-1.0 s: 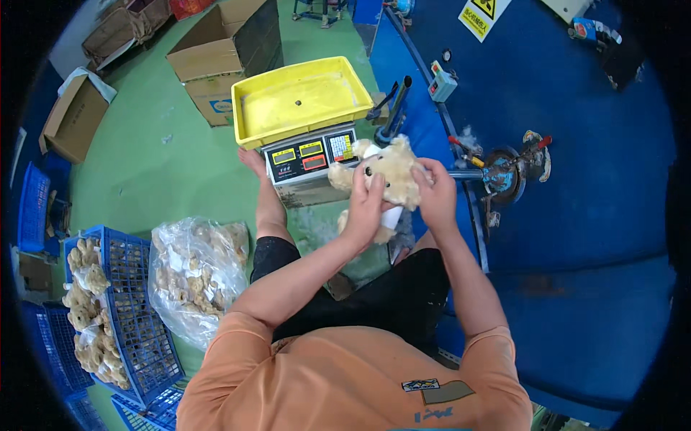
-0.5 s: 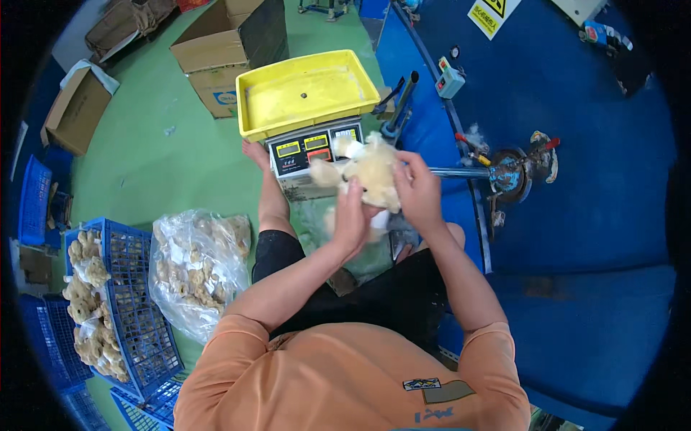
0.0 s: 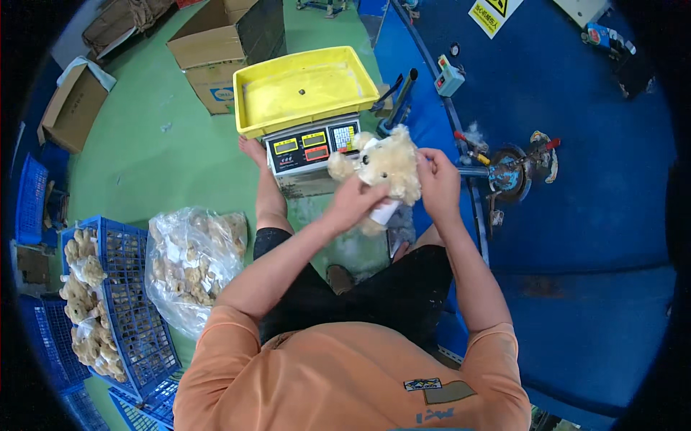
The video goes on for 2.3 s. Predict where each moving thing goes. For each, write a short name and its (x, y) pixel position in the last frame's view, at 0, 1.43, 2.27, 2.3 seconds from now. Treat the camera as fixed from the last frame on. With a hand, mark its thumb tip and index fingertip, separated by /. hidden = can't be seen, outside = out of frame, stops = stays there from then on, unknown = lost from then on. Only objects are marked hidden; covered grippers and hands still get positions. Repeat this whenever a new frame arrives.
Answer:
beige teddy bear in a white shirt: (381, 175) (286, 89) stops
left hand: (386, 187)/(383, 172) (290, 99)/(297, 67) (279, 103)/(276, 78) (282, 95)/(282, 69)
right hand: (417, 163)/(416, 159) (419, 137)/(424, 143) stops

